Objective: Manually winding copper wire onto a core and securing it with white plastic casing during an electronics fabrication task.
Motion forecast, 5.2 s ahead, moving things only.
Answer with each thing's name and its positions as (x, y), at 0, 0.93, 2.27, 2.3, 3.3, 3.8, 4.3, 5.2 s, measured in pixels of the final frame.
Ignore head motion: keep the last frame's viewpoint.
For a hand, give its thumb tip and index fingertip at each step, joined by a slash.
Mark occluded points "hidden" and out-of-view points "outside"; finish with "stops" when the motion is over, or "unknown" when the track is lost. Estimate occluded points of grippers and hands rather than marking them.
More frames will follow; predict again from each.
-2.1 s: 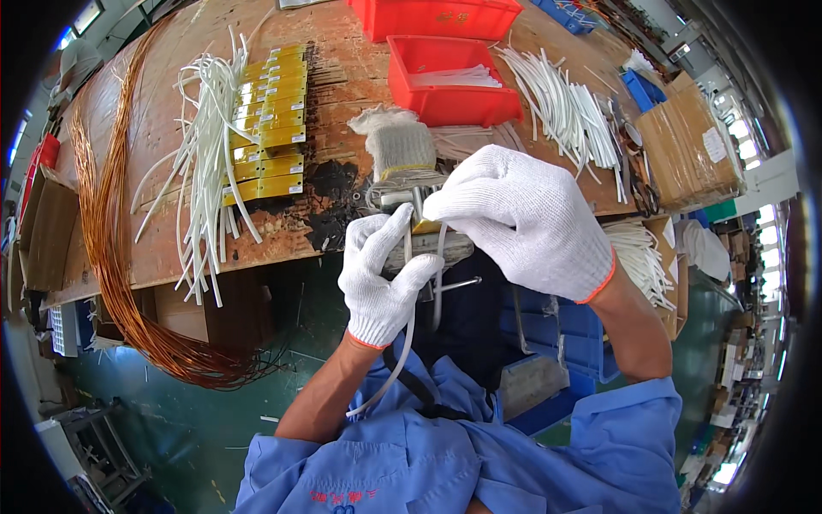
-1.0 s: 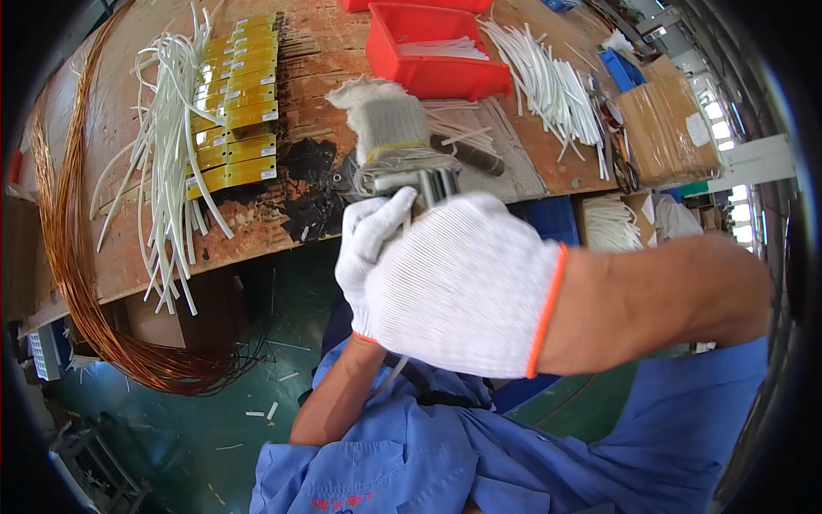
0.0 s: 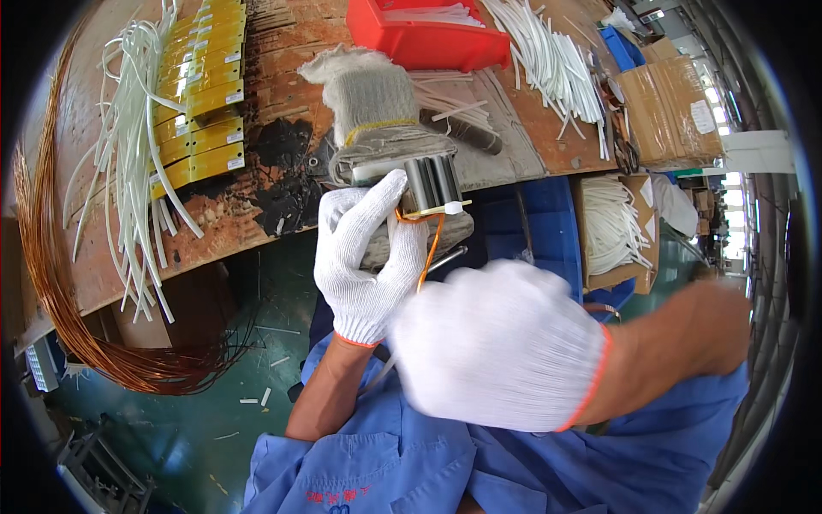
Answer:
copper winding wire: (433, 247) (406, 201) (363, 211) (363, 215) hidden hidden (457, 244) (399, 200)
left hand: (408, 224)/(383, 176) (411, 220)/(393, 178) (409, 224)/(392, 186) (410, 226)/(394, 187) (405, 264)/(409, 222) (459, 264)/(414, 195) (464, 241)/(425, 172) (460, 226)/(411, 189)
right hand: (437, 333)/(443, 310) (415, 158)/(437, 152) (332, 129)/(321, 114) (330, 135)/(318, 119) (401, 237)/(382, 200) (381, 199)/(362, 177) (491, 321)/(491, 306) (381, 143)/(368, 130)

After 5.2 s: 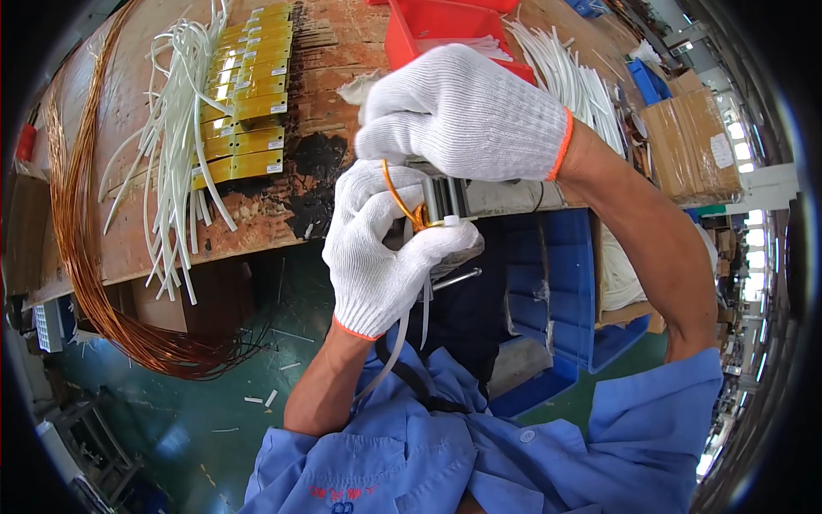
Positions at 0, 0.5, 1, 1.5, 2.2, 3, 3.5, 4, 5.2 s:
copper winding wire: (406, 209) (465, 240) (413, 218) (460, 243) (471, 217) (453, 224) (417, 216) hidden (437, 226)
left hand: (462, 237)/(418, 201) (464, 235)/(434, 178) (462, 240)/(427, 198) (467, 235)/(430, 178) (456, 237)/(421, 190) (466, 246)/(424, 186) (448, 232)/(394, 190) (458, 236)/(405, 198) (448, 240)/(403, 200)
right hand: (392, 159)/(381, 147) (478, 305)/(488, 295) (406, 174)/(432, 173) (457, 358)/(472, 350) (488, 266)/(493, 260) (488, 310)/(482, 293) (469, 198)/(469, 210) (376, 199)/(379, 174) (444, 327)/(447, 311)

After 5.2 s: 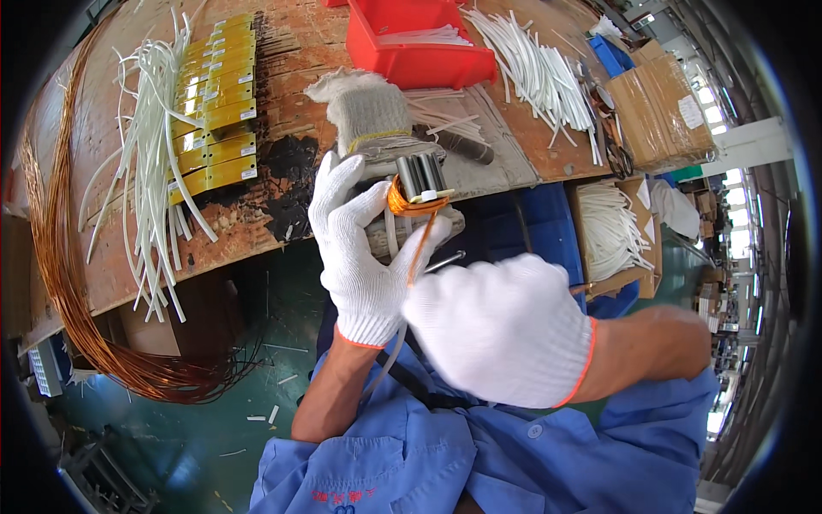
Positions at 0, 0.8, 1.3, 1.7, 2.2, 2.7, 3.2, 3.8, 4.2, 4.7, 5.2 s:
copper winding wire: (421, 211) (420, 210) (386, 216) (421, 213) (391, 209) (410, 210) (416, 212) (423, 214) (416, 210) (407, 210) (406, 209)
left hand: (433, 227)/(384, 189) (416, 229)/(374, 193) (415, 230)/(375, 190) (413, 225)/(380, 179) (428, 224)/(377, 186) (426, 234)/(370, 176) (435, 232)/(390, 187) (427, 222)/(391, 177) (427, 216)/(380, 175) (442, 225)/(386, 169) (441, 231)/(394, 184)
right hand: (439, 311)/(440, 294) (429, 309)/(437, 292) (418, 145)/(429, 159) (465, 321)/(479, 317) (369, 165)/(403, 160) (425, 306)/(431, 280) (376, 273)/(378, 233) (487, 328)/(512, 325) (408, 335)/(412, 305) (469, 207)/(472, 207) (374, 178)/(375, 157)

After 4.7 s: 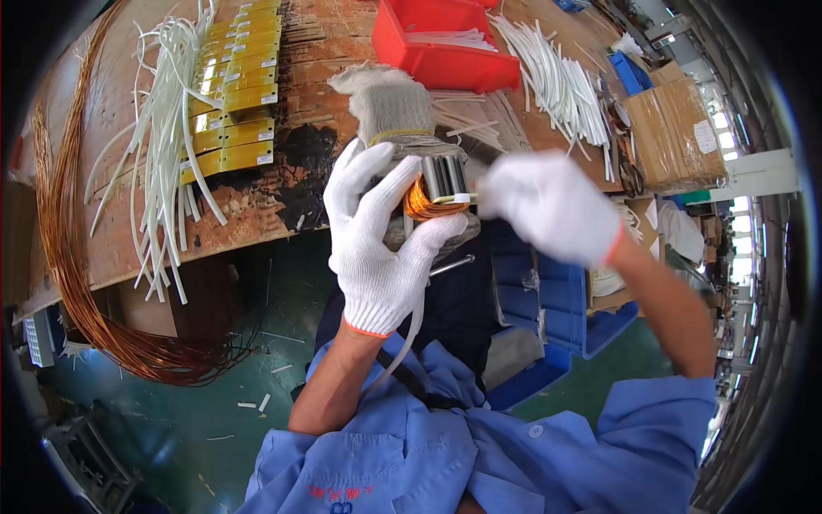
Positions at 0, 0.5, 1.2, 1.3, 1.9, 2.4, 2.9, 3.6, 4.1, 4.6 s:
copper winding wire: (424, 207) (424, 206) (426, 207) (426, 207) (413, 204) (413, 209) (423, 209) (390, 211) (446, 197) (456, 200)
left hand: (457, 225)/(408, 164) (456, 232)/(413, 180) (469, 229)/(414, 171) (469, 223)/(420, 169) (446, 223)/(397, 163) (459, 221)/(417, 164) (465, 235)/(407, 157) (442, 221)/(396, 175) (450, 212)/(405, 158) (416, 192)/(378, 143)
right hand: (486, 210)/(488, 210) (395, 172)/(398, 151) (391, 207)/(400, 189) (407, 165)/(434, 157) (403, 290)/(407, 257) (460, 157)/(462, 169) (467, 339)/(478, 332) (389, 148)/(403, 154) (474, 235)/(477, 225) (473, 269)/(479, 254)

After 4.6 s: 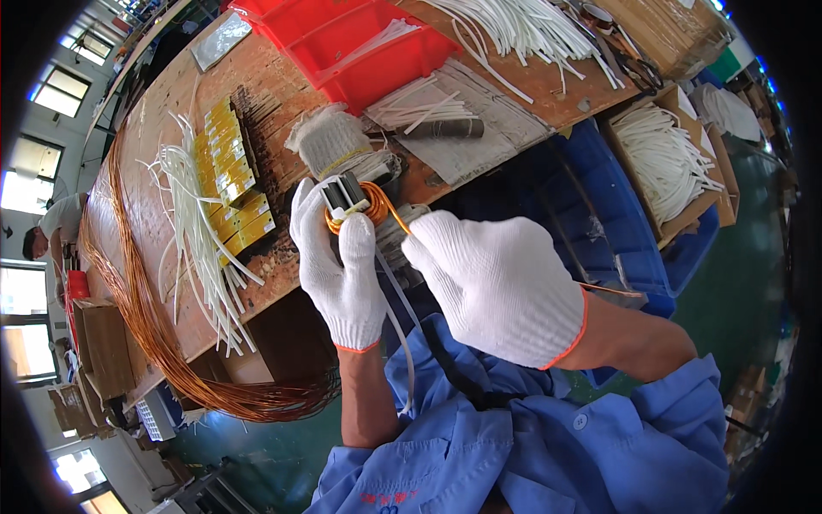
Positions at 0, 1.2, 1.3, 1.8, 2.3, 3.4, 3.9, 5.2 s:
copper winding wire: (378, 206) (398, 243) (399, 247) (397, 238) (564, 312) (553, 282) (580, 283) (570, 288)
white insulating sleeve: (495, 71) (495, 71) (495, 71) (534, 109) hidden hidden hidden hidden
left hand: (351, 213)/(321, 185) (519, 362)/(526, 357) (519, 357)/(528, 351) (530, 335)/(538, 330) (544, 306)/(563, 296) (609, 346)/(605, 340) (618, 344)/(610, 343) (616, 349)/(606, 344)
right hand: (423, 259)/(427, 242) (590, 340)/(586, 336) (583, 211)/(581, 196) (548, 155)/(532, 153) (637, 331)/(644, 318) (598, 365)/(608, 348) (616, 361)/(627, 334) (609, 363)/(615, 341)

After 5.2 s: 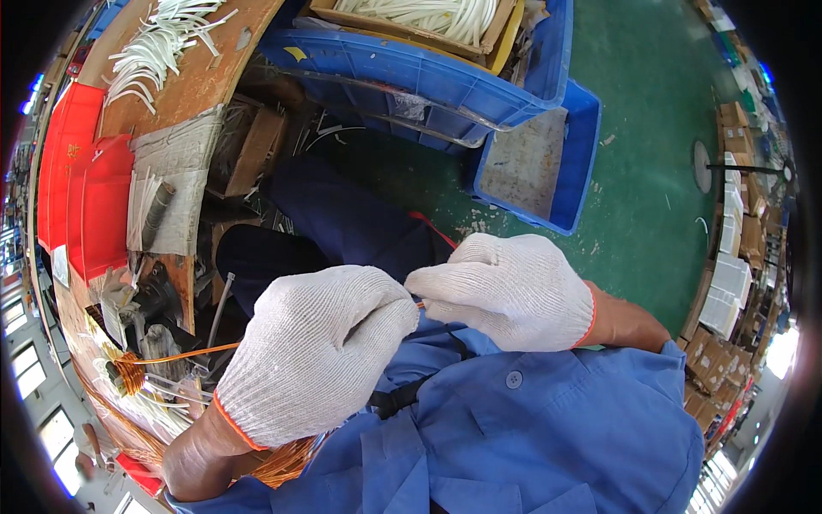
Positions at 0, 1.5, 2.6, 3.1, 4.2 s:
copper winding wire: (205, 351) (222, 334) (156, 351) (129, 360) (138, 373)
white insulating sleeve: hidden (227, 369) (152, 391) (163, 376) (176, 438)
left hand: (402, 315)/(397, 306) (189, 366)/(187, 348) (141, 367)/(130, 347) (141, 365)/(129, 346) (154, 394)/(177, 398)
right hand: (434, 316)/(415, 287) (284, 329)/(289, 324) (210, 359)/(237, 373) (143, 351)/(179, 362) (224, 451)/(218, 442)

